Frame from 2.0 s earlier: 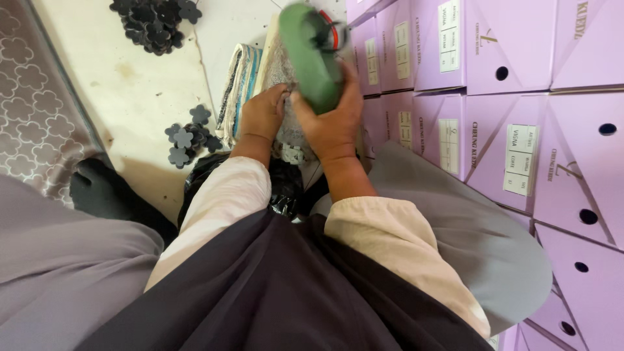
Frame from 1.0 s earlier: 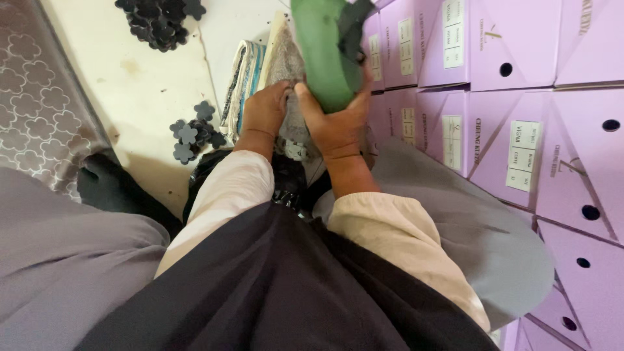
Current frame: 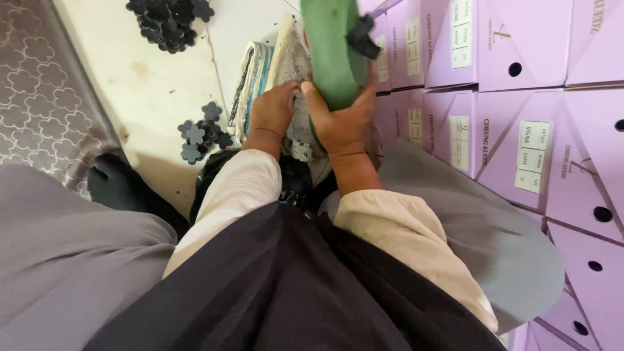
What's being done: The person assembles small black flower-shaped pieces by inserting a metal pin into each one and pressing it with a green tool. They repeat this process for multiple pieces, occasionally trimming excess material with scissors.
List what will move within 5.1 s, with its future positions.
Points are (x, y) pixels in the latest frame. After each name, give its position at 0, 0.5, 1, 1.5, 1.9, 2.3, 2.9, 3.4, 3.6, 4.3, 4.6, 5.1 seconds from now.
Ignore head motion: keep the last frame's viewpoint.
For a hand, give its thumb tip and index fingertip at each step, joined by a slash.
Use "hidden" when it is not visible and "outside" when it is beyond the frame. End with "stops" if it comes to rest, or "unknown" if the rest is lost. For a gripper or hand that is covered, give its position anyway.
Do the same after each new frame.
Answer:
green plastic shoe last: (334, 51) (331, 50) (322, 51) (321, 69) (345, 110) (349, 113) (359, 107) stops
metal punch pin: (296, 87) (297, 87) (298, 88) (294, 101) (256, 70) (258, 66) (306, 63) (328, 53) (327, 50) (317, 41) (309, 55) (311, 57)
black flower-shaped piece: hidden hidden hidden (289, 89) (281, 85) (282, 81) (311, 77) (306, 53) (304, 48) (292, 31) (293, 34) (293, 43)
left hand: (295, 89)/(299, 82) (297, 89)/(298, 83) (295, 87)/(300, 83) (292, 100)/(298, 98) (275, 75)/(274, 65) (269, 70)/(275, 62) (305, 71)/(308, 64) (302, 62)/(279, 30) (301, 55)/(300, 47) (285, 39)/(284, 33) (287, 43)/(284, 36) (287, 52)/(282, 44)
right hand: (307, 94)/(348, 65) (309, 93)/(352, 65) (307, 94)/(348, 58) (308, 104)/(339, 73) (327, 114)/(356, 113) (332, 119)/(363, 124) (320, 65)/(327, 55) (329, 46)/(318, 39) (333, 41)/(321, 32) (311, 44)/(315, 31) (301, 53)/(306, 45) (301, 54)/(308, 51)

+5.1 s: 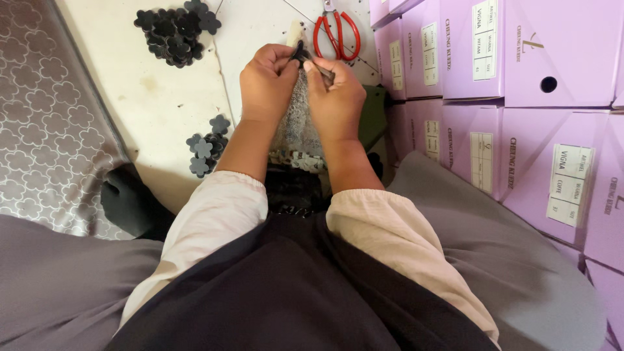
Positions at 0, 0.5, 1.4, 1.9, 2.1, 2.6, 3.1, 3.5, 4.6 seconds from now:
green plastic shoe last: (373, 117) (373, 117) (373, 117) (373, 117) (373, 117) (373, 117) (373, 117) (373, 117) (355, 84)
metal punch pin: (319, 67) (316, 61) (324, 54) (322, 70) (321, 90) (314, 103) (314, 99) (308, 99) (305, 94)
black flower-shaped piece: (300, 53) (295, 44) (300, 36) (302, 64) (307, 91) (304, 99) (298, 97) (300, 99) hidden
left hand: (295, 62)/(290, 55) (291, 54)/(289, 49) (293, 49)/(294, 38) (293, 64)/(294, 63) (303, 89)/(304, 87) (295, 98)/(296, 94) (292, 106)/(273, 82) (303, 101)/(301, 82) (305, 94)/(305, 89)
right hand: (309, 65)/(316, 62) (311, 59)/(316, 57) (318, 55)/(322, 51) (312, 68)/(316, 67) (320, 88)/(321, 86) (313, 106)/(313, 99) (307, 100)/(309, 94) (305, 99)/(307, 93) (331, 113)/(371, 88)

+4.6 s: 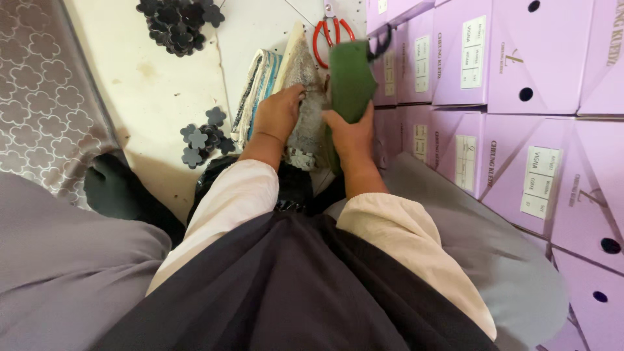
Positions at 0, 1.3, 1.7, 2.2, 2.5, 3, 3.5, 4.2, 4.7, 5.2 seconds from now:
green plastic shoe last: (351, 88) (321, 92) (315, 91) (355, 121) (356, 135) stops
metal punch pin: (301, 95) hidden hidden (301, 95) (300, 98) (313, 78) (303, 74) (280, 75) (300, 80) (376, 16)
black flower-shaped piece: hidden hidden hidden hidden (300, 97) (293, 67) (286, 55) (272, 56) (236, 36) (315, 14)
left hand: (301, 94)/(302, 90) (297, 96)/(301, 91) (296, 96)/(299, 96) (301, 99)/(301, 86) (297, 102)/(298, 81) (295, 83)/(288, 66) (283, 58)/(281, 50) (261, 63)/(256, 49) (237, 43)/(224, 31) (303, 12)/outside
right hand: (327, 114)/(364, 93) (311, 128)/(346, 90) (309, 122)/(346, 86) (339, 136)/(375, 131) (299, 110)/(304, 88) (314, 80)/(314, 73) (306, 79)/(310, 72) (290, 80)/(282, 92) (298, 83)/(291, 89) (321, 29)/(344, 32)

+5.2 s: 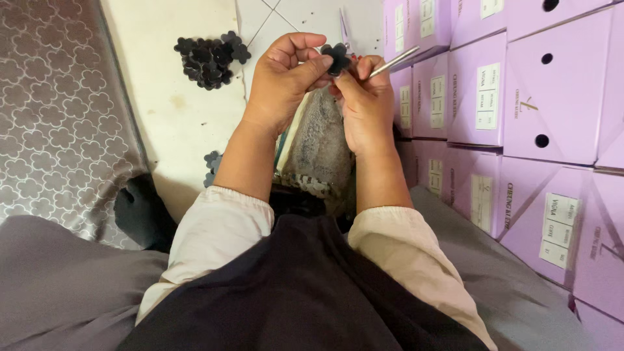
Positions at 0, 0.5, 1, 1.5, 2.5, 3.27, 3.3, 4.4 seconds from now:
metal punch pin: (393, 62) (524, 33) outside outside outside (354, 121) (353, 122) (331, 147)
black flower-shaped piece: (335, 59) (390, 38) (569, 108) (561, 104) (512, 101) (378, 6) (371, 6) (330, 48)
red-handled scissors: (345, 33) (345, 33) (345, 33) (345, 33) (345, 33) (345, 33) (345, 33) (357, 58)
left hand: (324, 59)/(322, 41) (375, 45)/(380, 9) (532, 137)/(570, 32) (534, 130)/(557, 103) (493, 96)/(498, 100) (379, 27)/(377, 14) (371, 26)/(368, 15) (326, 53)/(328, 47)
right hand: (340, 73)/(362, 76) (402, 54)/(445, 56) (584, 117)/outside (565, 114)/outside (540, 105)/(608, 142) (353, 121)/(352, 134) (342, 130)/(343, 142) (351, 80)/(360, 79)

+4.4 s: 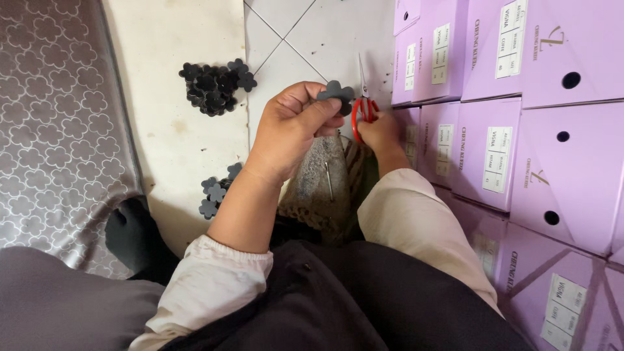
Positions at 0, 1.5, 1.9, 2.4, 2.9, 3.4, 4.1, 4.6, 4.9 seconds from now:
black flower-shaped piece: (336, 97) (459, 146) (453, 151) (458, 145) (460, 137) (382, 108) hidden hidden hidden
black flower-shaped piece: hidden hidden hidden hidden hidden hidden (219, 217) (219, 217) (233, 200)
red-handled scissors: (365, 103) hidden hidden hidden outside (476, 241) (379, 137) (358, 132) (352, 127)
left hand: (333, 102)/(335, 96) (444, 169)/(443, 162) (436, 161)/(432, 170) (438, 154)/(443, 157) (445, 147)/(456, 146) (375, 111)/(371, 110) (269, 116)/(265, 114) (223, 154)/(215, 156) (242, 172)/(227, 162)
right hand: (359, 112)/(368, 109) (482, 236)/(596, 201) (481, 222)/(592, 187) (471, 212)/(584, 186) (481, 202)/(570, 171) (446, 195)/(466, 192) (370, 143)/(386, 136) (368, 141)/(370, 138) (320, 175)/(340, 170)

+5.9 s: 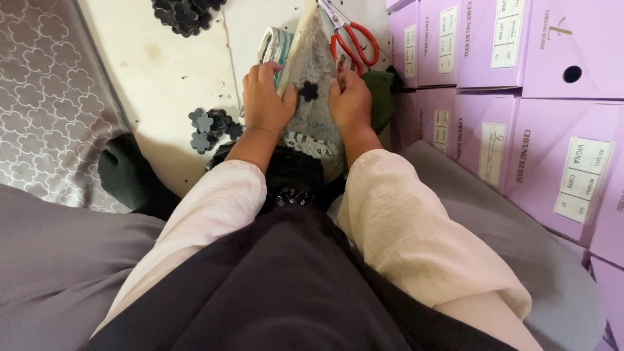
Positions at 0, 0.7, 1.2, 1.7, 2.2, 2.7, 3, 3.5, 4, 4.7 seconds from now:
metal punch pin: (341, 70) (316, 66) (331, 68) (350, 10) (561, 20) outside outside (421, 13) (329, 58) (295, 80)
black flower-shaped piece: (309, 92) (309, 92) (285, 92) (313, 4) (597, 1) hidden hidden (323, 26) (275, 66) (270, 67)
worn triangular slab on folded cloth: (312, 86) (290, 84) (303, 82) stops
left hand: (290, 88)/(279, 68) (253, 100)/(233, 92) (287, 94)/(285, 73) (310, 10)/outside outside outside outside (316, 9)/(317, 5) (282, 81)/(273, 69) (279, 83)/(246, 65)
right hand: (331, 77)/(337, 78) (313, 75)/(319, 76) (332, 73)/(335, 73) (345, 13)/outside outside outside outside outside (330, 60)/(325, 55) (295, 88)/(294, 80)

